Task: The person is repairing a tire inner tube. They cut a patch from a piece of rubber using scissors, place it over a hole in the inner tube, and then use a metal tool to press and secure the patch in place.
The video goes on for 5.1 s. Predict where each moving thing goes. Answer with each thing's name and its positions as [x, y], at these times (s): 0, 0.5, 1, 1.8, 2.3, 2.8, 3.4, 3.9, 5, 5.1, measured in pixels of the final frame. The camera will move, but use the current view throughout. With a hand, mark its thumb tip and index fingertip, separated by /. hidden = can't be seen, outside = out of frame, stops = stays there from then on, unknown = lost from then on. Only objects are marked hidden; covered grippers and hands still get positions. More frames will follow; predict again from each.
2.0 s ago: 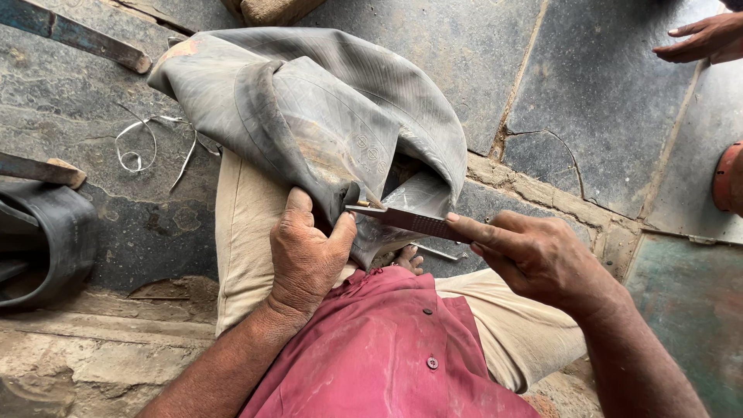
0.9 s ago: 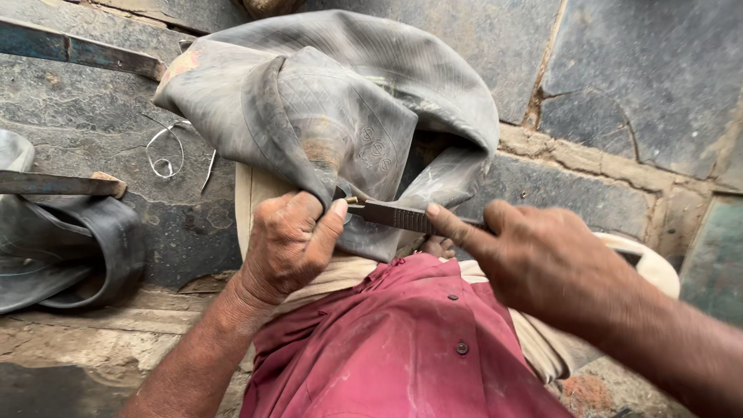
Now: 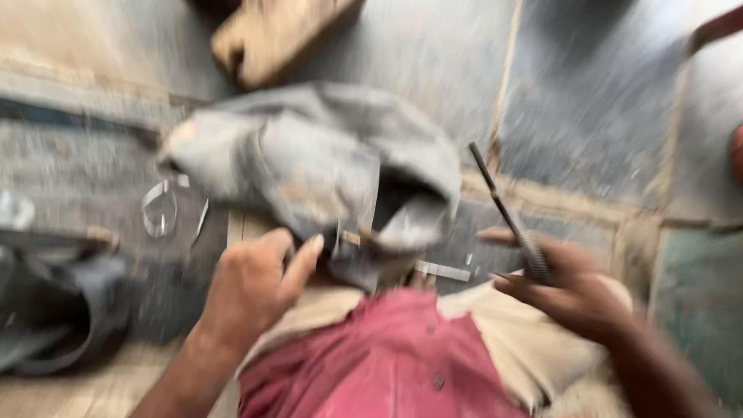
dusty gray rubber inner tube: [316, 172] [326, 189] [319, 187] [307, 178] [310, 175] [312, 172] [317, 172] [341, 169] [354, 171] [357, 167]
flat metal file: [517, 230] [436, 235] [381, 232] [381, 197] [410, 222] [443, 260] [433, 253] [453, 252] [443, 267] [443, 267]
left hand: [323, 247]/[289, 265] [319, 272]/[291, 285] [343, 254]/[337, 258] [364, 252]/[340, 239] [355, 248]/[337, 243] [355, 246]/[336, 243] [338, 240]/[340, 241] [341, 239]/[338, 251] [352, 237]/[351, 246] [353, 238]/[350, 244]
right hand: [498, 287]/[487, 238] [421, 270]/[416, 252] [360, 246]/[355, 240] [365, 235]/[370, 234] [420, 233]/[401, 213] [458, 282]/[437, 249] [444, 274]/[416, 244] [456, 269]/[416, 244] [432, 278]/[406, 239] [431, 277]/[405, 240]

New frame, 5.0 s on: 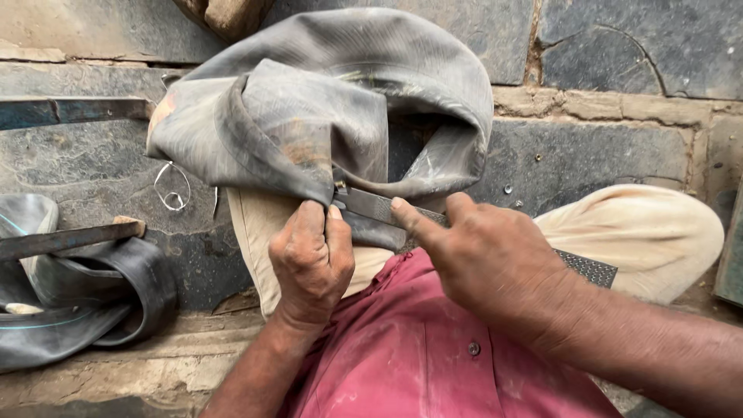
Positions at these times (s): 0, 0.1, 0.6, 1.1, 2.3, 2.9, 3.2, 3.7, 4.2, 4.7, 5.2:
dusty gray rubber inner tube: [323, 116] [325, 110] [335, 103] [342, 111] [321, 113] [312, 116] [311, 114] [344, 134] [339, 104] [329, 112] [329, 112]
flat metal file: [453, 230] [453, 228] [435, 224] [449, 226] [411, 241] [402, 252] [399, 250] [395, 235] [402, 233] [395, 236] [399, 245]
left hand: [332, 207]/[333, 217] [332, 208]/[329, 216] [329, 185]/[288, 158] [339, 173]/[319, 180] [302, 197]/[273, 183] [305, 198]/[273, 184] [307, 198]/[275, 183] [424, 272]/[421, 267] [287, 151]/[243, 145] [313, 174]/[295, 182] [340, 195]/[313, 210]
right hand: [439, 246]/[400, 199] [438, 244]/[401, 198] [438, 247]/[402, 195] [444, 246]/[405, 191] [420, 267]/[395, 214] [414, 283]/[384, 230] [409, 279]/[382, 226] [411, 259]/[381, 219] [402, 252]/[373, 203] [398, 256]/[368, 208] [380, 260]/[361, 211]

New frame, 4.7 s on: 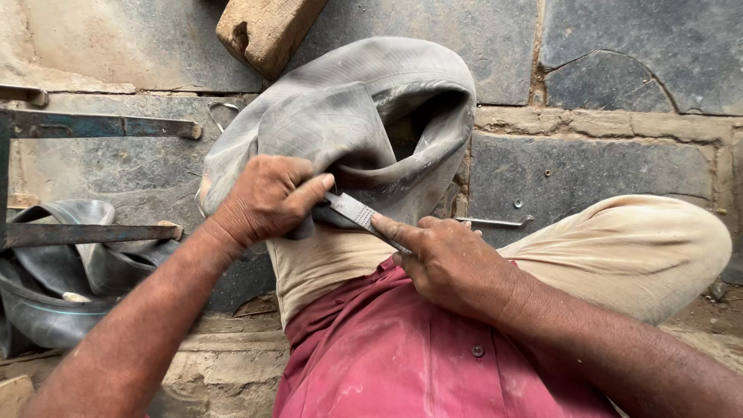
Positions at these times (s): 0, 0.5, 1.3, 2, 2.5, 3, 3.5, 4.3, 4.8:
dusty gray rubber inner tube: [342, 130] [341, 129] [324, 148] [322, 155] [315, 147] [305, 149] [308, 151] [325, 159] [313, 165]
flat metal file: [398, 239] [400, 246] [433, 274] [425, 276] [420, 294] [440, 291] [501, 153] [428, 187] [417, 194]
left hand: [327, 182]/[312, 191] [349, 200]/[326, 213] [323, 239]/[303, 262] [329, 234]/[336, 237] [333, 208]/[322, 251] [342, 206]/[332, 245] [325, 206]/[336, 237] [335, 225]/[320, 220] [339, 212]/[333, 229]
right hand: [400, 257]/[375, 213] [382, 258]/[366, 214] [422, 298]/[404, 239] [403, 288]/[384, 240] [405, 300]/[396, 251] [428, 304]/[420, 277] [481, 194]/[475, 165] [418, 220]/[424, 217] [408, 227]/[409, 215]

